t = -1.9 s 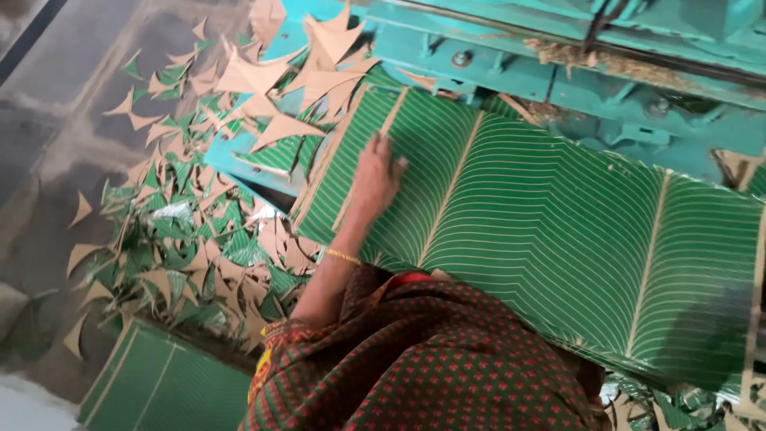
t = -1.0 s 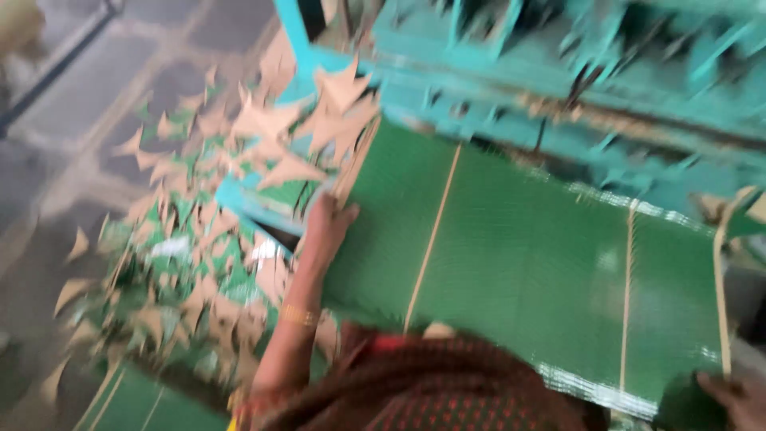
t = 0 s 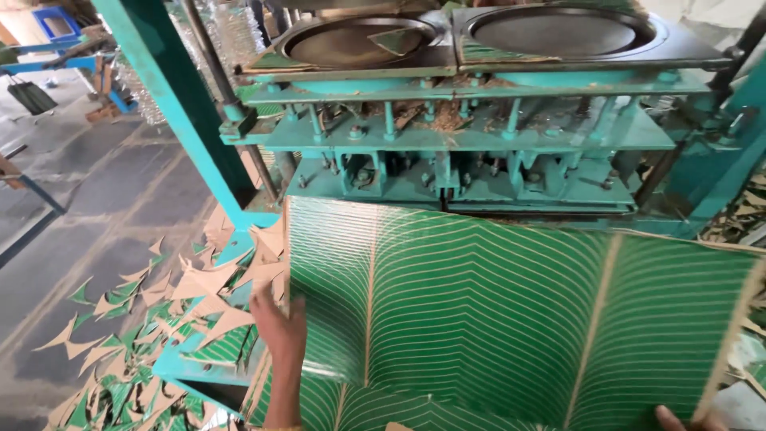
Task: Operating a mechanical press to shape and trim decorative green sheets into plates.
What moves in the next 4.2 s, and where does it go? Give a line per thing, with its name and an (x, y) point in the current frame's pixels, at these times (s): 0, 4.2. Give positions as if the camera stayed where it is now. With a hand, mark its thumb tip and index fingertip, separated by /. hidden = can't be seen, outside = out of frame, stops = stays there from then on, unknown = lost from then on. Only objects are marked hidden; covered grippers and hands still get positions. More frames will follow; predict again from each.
green leaf-patterned sheet: (485, 311) (515, 48)
left hand: (301, 300)/(272, 286) (226, 44)/(232, 45)
right hand: (680, 401)/(689, 378) outside

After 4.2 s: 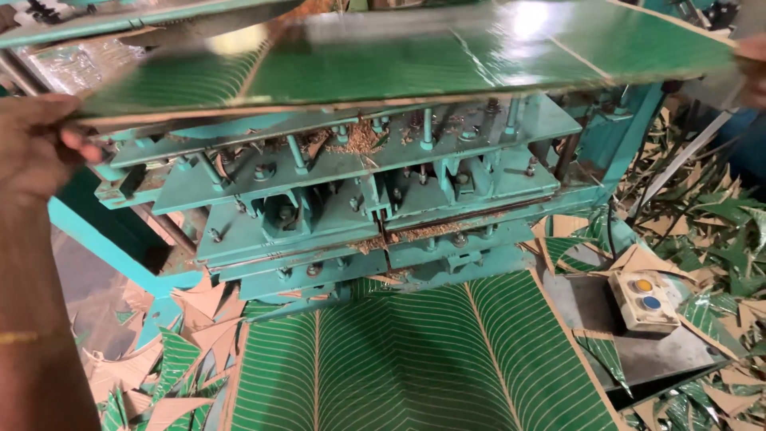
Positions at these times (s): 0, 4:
left hand: (64, 105)/(74, 105) (304, 393)/(267, 380)
right hand: (716, 63)/(702, 73) (644, 304)/(665, 289)

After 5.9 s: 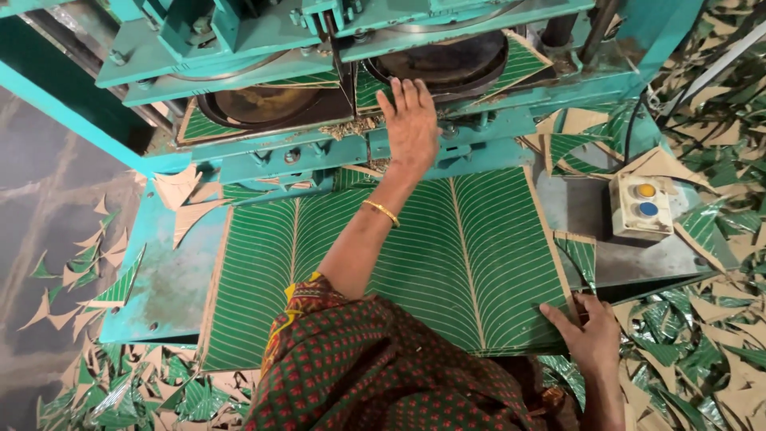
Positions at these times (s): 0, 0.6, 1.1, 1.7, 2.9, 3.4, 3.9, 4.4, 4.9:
green leaf-patterned sheet: (389, 261) (389, 261) (389, 261) (389, 261) (422, 273) (412, 273) (424, 274) (427, 274) (405, 277)
left hand: (440, 129)/(419, 77) (423, 112)/(401, 71) (451, 101)/(441, 48) (417, 121)/(399, 87) (226, 303)/(215, 302) (234, 292)/(221, 293) (221, 302)/(221, 300) (234, 287)/(225, 284) (221, 322)/(202, 307)
right hand: (544, 308)/(573, 302) (549, 310)/(569, 311) (546, 308)/(570, 307) (546, 309)/(569, 304) (618, 296)/(638, 298) (600, 309)/(620, 304) (622, 306)/(637, 306) (613, 307)/(628, 321) (599, 318)/(618, 311)

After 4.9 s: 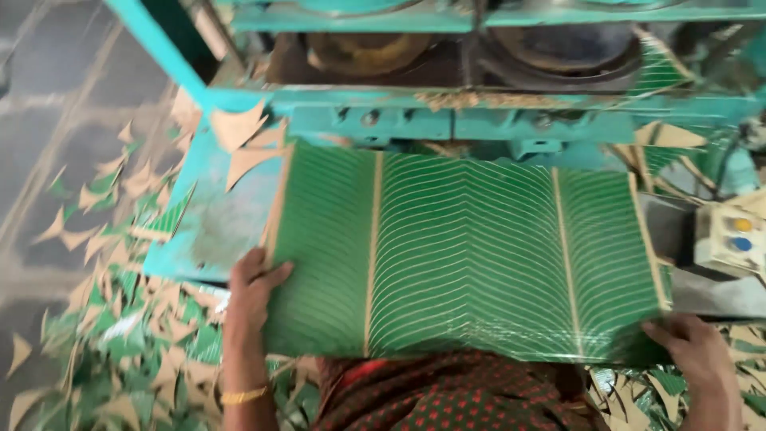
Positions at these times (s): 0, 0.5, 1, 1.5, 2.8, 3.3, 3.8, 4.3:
green leaf-patterned sheet: (467, 255) (441, 247) (452, 225) (466, 244) (485, 87) (492, 81) (483, 62) (483, 62)
left hand: (286, 266)/(267, 249) (252, 290)/(248, 272) (239, 272)/(230, 259) (287, 303)/(268, 269) (274, 99)/(266, 92) (283, 104)/(278, 93) (338, 212)/(312, 182) (338, 222)/(308, 200)
right hand: (646, 327)/(663, 323) (674, 137)/(629, 95) (641, 289)/(648, 267) (632, 299)/(638, 284) (688, 106)/(700, 101) (690, 102)/(696, 103) (672, 180)/(708, 172) (679, 238)/(713, 230)

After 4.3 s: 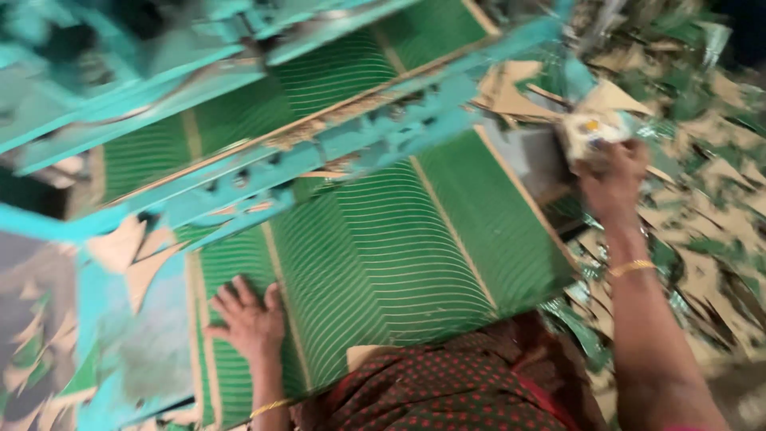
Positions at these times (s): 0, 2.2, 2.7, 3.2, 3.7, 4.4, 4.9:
green leaf-patterned sheet: (365, 257) (416, 239) (415, 258) (403, 209) (379, 215) (399, 212) (403, 209)
left hand: (271, 286)/(233, 278) (221, 333)/(216, 336) (219, 332)/(218, 350) (222, 318)/(218, 307) outside outside (153, 105)/(119, 80)
right hand: (578, 165)/(600, 147) (594, 215)/(599, 206) (616, 214)/(606, 206) (585, 214)/(589, 222) (565, 222)/(567, 220) (553, 233)/(558, 233) (568, 223)/(570, 214)

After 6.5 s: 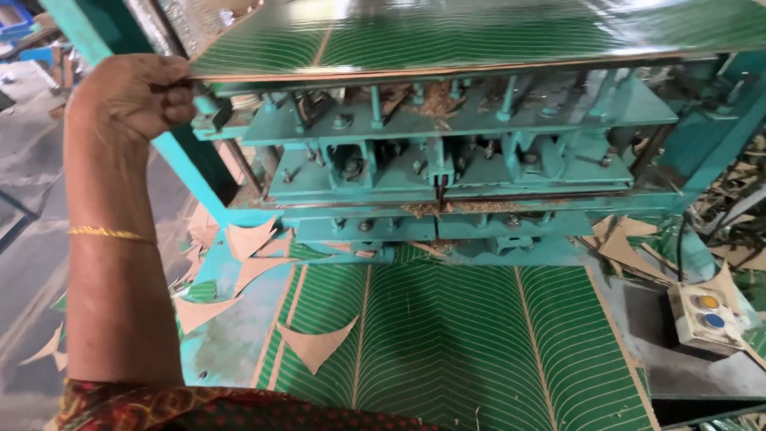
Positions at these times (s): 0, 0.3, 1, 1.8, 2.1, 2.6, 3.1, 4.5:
green leaf-patterned sheet: (461, 30) (456, 18) (452, 9) hidden hidden hidden hidden hidden
left hand: (177, 66)/(182, 70) (193, 31)/(192, 40) (204, 40)/(204, 49) (414, 300)/(398, 270) (431, 322)/(414, 287) (334, 299)/(303, 282) (352, 301)/(322, 284) (495, 232)/(482, 181)

